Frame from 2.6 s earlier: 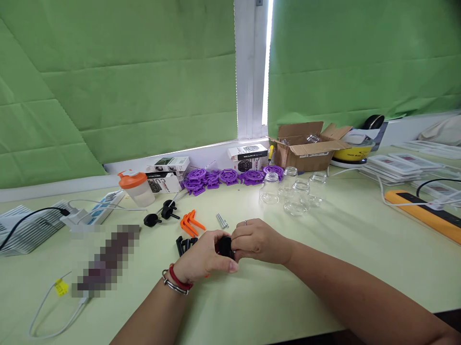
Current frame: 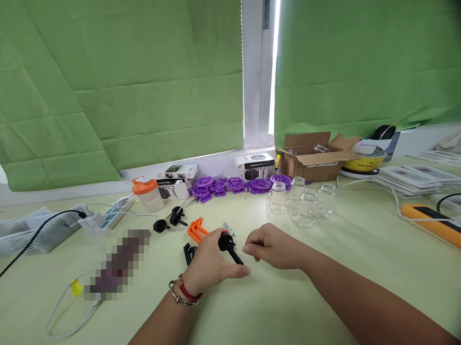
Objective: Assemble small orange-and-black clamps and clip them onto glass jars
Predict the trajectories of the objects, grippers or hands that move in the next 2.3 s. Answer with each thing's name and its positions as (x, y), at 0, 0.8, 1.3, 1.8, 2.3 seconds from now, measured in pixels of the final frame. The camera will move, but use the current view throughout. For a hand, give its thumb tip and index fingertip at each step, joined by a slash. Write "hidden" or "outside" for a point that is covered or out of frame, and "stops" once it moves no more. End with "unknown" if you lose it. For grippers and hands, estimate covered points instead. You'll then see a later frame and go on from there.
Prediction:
orange-and-black clamp: (228, 244) (220, 223) (210, 211) stops
bunch of black clamp arms: (189, 253) (189, 253) (189, 253) (199, 259) (221, 268)
left hand: (250, 272)/(234, 241) (218, 223)/(213, 212) (190, 237)/(185, 244) (198, 250)/(200, 249) (223, 259)/(223, 257)
right hand: (243, 253)/(251, 264) (239, 230)/(239, 237) (223, 213)/(226, 217) (224, 212)/(223, 212) (227, 271)/(220, 245)

